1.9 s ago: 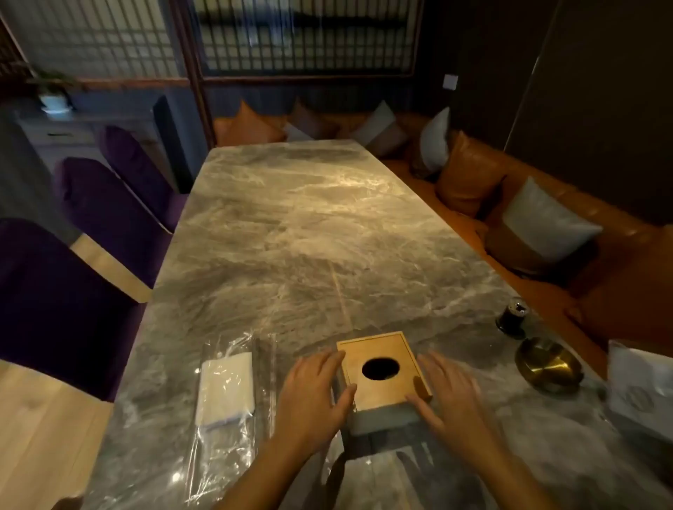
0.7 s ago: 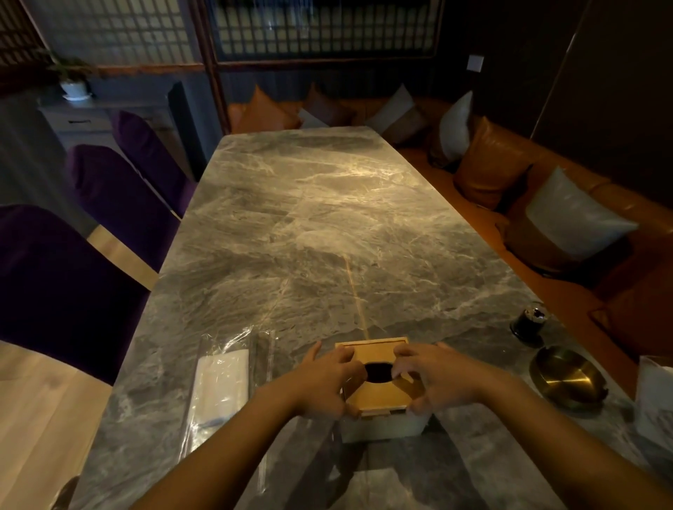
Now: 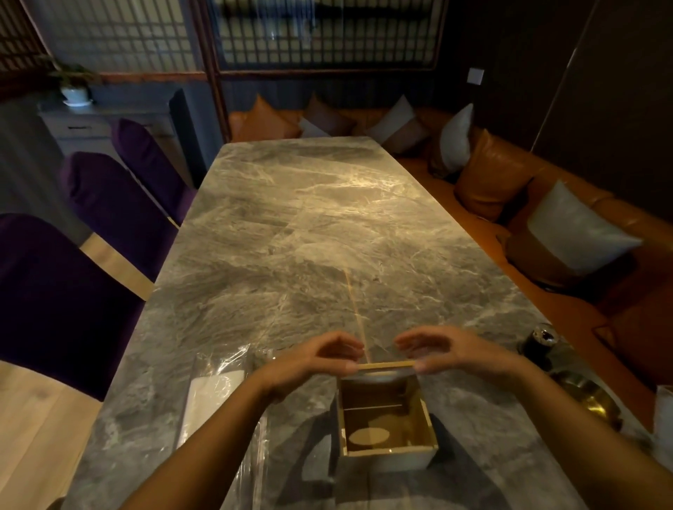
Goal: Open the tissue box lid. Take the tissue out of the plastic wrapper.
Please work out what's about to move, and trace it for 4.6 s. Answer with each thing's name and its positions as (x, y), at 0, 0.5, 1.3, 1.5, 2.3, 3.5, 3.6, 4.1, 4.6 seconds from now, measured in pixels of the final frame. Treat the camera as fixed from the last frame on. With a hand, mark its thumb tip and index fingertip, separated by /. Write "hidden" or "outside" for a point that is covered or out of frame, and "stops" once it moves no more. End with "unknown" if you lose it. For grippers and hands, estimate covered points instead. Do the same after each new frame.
wooden tissue box lid with oval hole: (383, 369) (386, 369) (374, 346) stops
white folded tissue stack: (210, 402) (210, 402) (210, 402) (210, 402) (219, 407) (219, 404) (213, 403) (149, 407) (152, 416)
clear plastic wrapper: (216, 410) (216, 410) (216, 410) (216, 410) (224, 444) (240, 432) (239, 433) (214, 439) (214, 438)
left hand: (358, 367)/(366, 349) (346, 372)/(352, 367) (345, 346)/(345, 356) (341, 347)/(344, 354) (217, 392)/(213, 371) (235, 441)/(236, 422) (223, 433)/(224, 428) (106, 448)/(110, 454) (140, 412)/(134, 395)
right hand: (408, 367)/(391, 340) (411, 375)/(409, 368) (396, 340)/(399, 349) (395, 339)/(398, 345) (264, 397)/(264, 367) (244, 457)/(247, 422) (240, 454)/(247, 423) (245, 470)/(246, 460) (235, 457)/(236, 456)

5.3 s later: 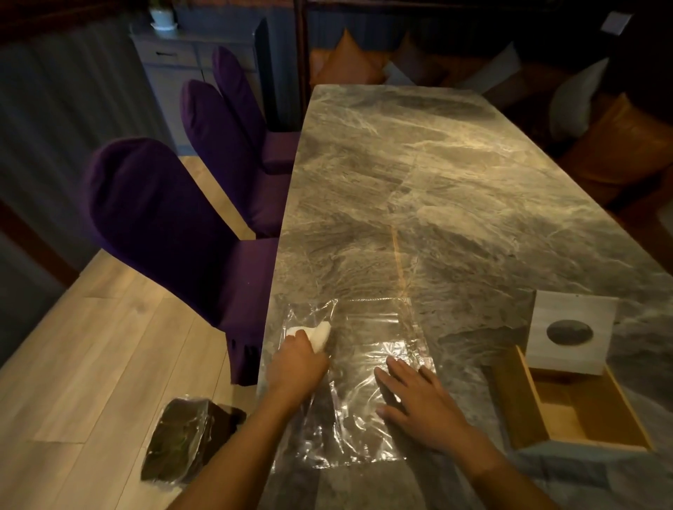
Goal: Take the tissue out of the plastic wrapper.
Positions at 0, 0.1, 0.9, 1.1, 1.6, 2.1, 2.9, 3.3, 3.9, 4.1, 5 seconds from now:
white folded tissue stack: (311, 339) (306, 329) (319, 394) (327, 398) (368, 413) (368, 412) (358, 418) (363, 419) (355, 409) (357, 393) (362, 331)
clear plastic wrapper: (355, 379) (355, 375) (360, 369) (360, 368) (349, 366) (354, 369) (352, 382) (362, 388) (361, 381) (360, 376) (375, 334)
left hand: (326, 342)/(313, 342) (314, 333)/(309, 342) (312, 353)/(317, 342) (323, 375)/(332, 339) (350, 452)/(344, 418) (350, 413)/(352, 377) (318, 414)/(293, 426) (311, 426)/(307, 441) (298, 413)/(300, 429) (296, 386)/(294, 402) (298, 299)/(303, 308)
right hand: (372, 407)/(374, 359) (386, 389)/(380, 354) (394, 364)/(399, 362) (381, 389)/(395, 365) (398, 357)/(378, 319) (418, 375)/(423, 360) (432, 413)/(442, 430) (433, 425)/(432, 435) (426, 425)/(435, 444) (431, 400)/(439, 414) (456, 321)/(455, 334)

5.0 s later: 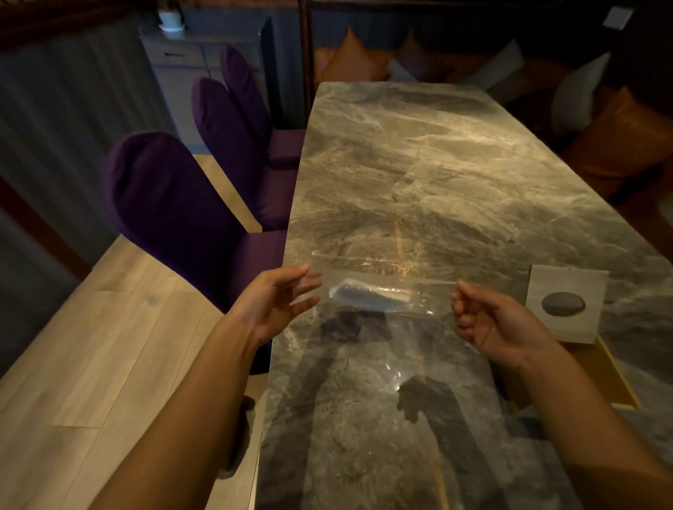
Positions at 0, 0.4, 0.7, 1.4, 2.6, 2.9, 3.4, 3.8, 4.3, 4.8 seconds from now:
white folded tissue stack: (369, 295) (366, 334) (366, 338) (378, 306) (367, 307) (369, 301) (366, 311) (366, 318) (376, 323) (390, 343)
clear plastic wrapper: (381, 298) (370, 364) (368, 373) (385, 326) (363, 367) (372, 348) (352, 369) (349, 374) (335, 364) (354, 361)
left hand: (310, 271)/(315, 277) (306, 399)/(314, 385) (303, 361)/(309, 372) (316, 284)/(320, 291) (299, 348)/(303, 357) (300, 299)/(309, 305) (290, 331)/(290, 331) (318, 335)/(293, 313) (335, 391)/(325, 328) (328, 361)/(344, 322)
right hand: (455, 289)/(454, 299) (445, 413)/(426, 405) (433, 374)/(424, 385) (451, 303)/(451, 309) (435, 371)/(437, 379) (443, 326)/(439, 329) (425, 374)/(431, 382) (399, 401)/(410, 424) (403, 398)/(404, 380) (399, 456)/(393, 444)

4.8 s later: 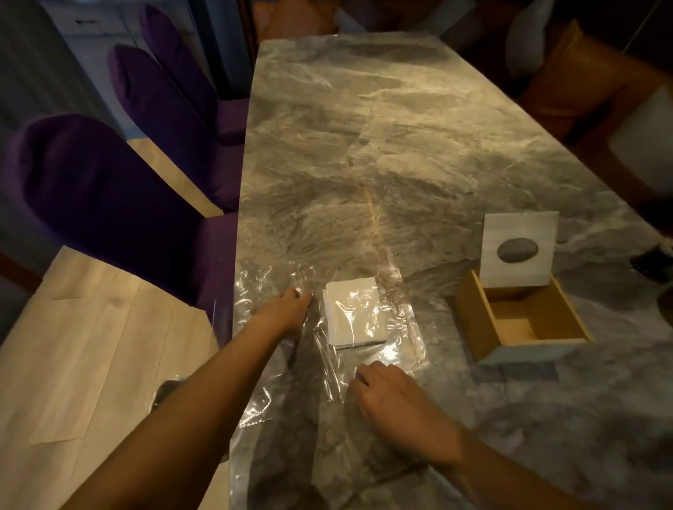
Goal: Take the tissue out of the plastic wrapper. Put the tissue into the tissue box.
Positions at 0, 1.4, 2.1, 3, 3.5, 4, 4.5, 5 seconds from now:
white folded tissue stack: (354, 312) (352, 315) (364, 320) (435, 296) (449, 291) (472, 262) (513, 281) (543, 284)
left hand: (295, 340)/(308, 298) (314, 311)/(306, 284) (314, 309)/(304, 285) (440, 283)/(434, 243) (437, 263)/(435, 263) (439, 254)/(444, 251) (471, 262)/(468, 272) (502, 269)/(491, 287)
right hand: (372, 421)/(365, 411) (366, 269)/(373, 278) (360, 307)/(361, 285) (416, 283)/(416, 262) (442, 290)/(453, 218) (483, 291)/(476, 268) (538, 288)/(534, 282) (563, 278)/(559, 283)

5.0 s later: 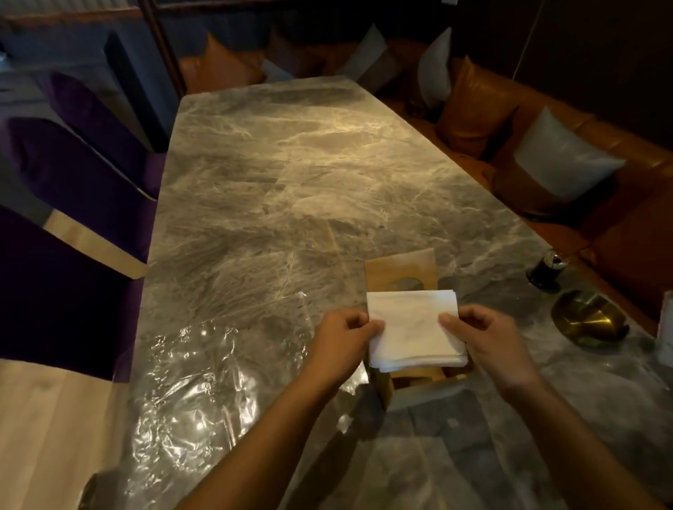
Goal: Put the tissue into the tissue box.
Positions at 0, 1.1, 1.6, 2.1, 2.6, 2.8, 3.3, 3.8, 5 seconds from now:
wooden tissue box lid with oval hole: (402, 278) (402, 278) (402, 278) (402, 278) (402, 278) (402, 278) (402, 278) (406, 290) (420, 322)
white folded tissue stack: (415, 329) (415, 354) (426, 358) (414, 359) (422, 355) (418, 360) (414, 362) (422, 365) (422, 365)
left hand: (380, 317)/(376, 336) (397, 371)/(383, 370) (401, 356)/(408, 353) (411, 364)/(395, 350) (417, 371)/(403, 371) (415, 372)/(392, 376) (399, 373)/(388, 362) (384, 308)/(393, 297) (374, 314)/(389, 316)
right hand: (438, 317)/(437, 322) (428, 340)/(429, 338) (444, 354)/(443, 332) (417, 368)/(412, 357) (424, 362)/(434, 356) (428, 368)/(441, 357) (425, 364)/(430, 358) (440, 316)/(431, 312) (442, 314)/(429, 313)

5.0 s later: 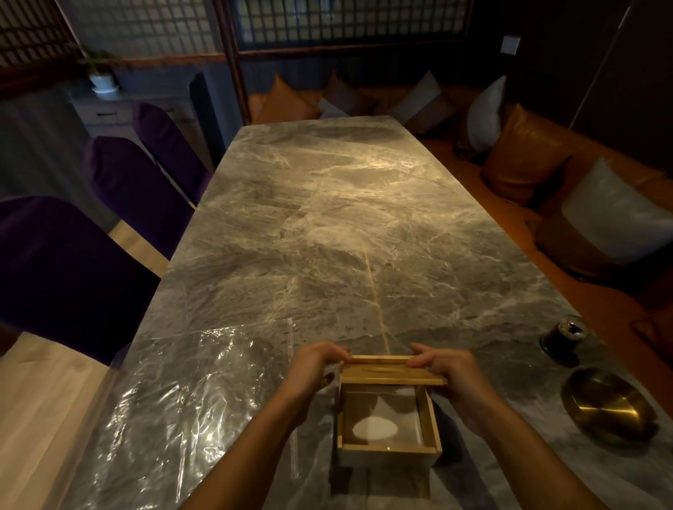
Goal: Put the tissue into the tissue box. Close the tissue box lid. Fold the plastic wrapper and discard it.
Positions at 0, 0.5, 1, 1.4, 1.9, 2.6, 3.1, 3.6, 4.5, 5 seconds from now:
wooden tissue box lid with oval hole: (389, 370) (385, 400) (383, 403) (371, 402) stops
clear plastic wrapper: (189, 415) (189, 415) (189, 415) (189, 415) (193, 412) (191, 428) (187, 457) (213, 445) (208, 440) (198, 448)
left hand: (342, 352)/(355, 357) (378, 418)/(371, 359) (375, 416)/(374, 360) (307, 391)/(308, 354) (157, 433)/(163, 395) outside (197, 492)/(218, 471) (140, 434)/(104, 419) (131, 407)/(131, 418) (104, 394)/(83, 400)
right hand: (415, 366)/(402, 362) (398, 391)/(405, 347) (399, 384)/(407, 347) (364, 366)/(374, 361) (217, 419)/(229, 389) (222, 421)/(239, 410) (227, 403)/(249, 376) (253, 426)/(288, 414) (261, 401)/(256, 405) (300, 381)/(272, 385)

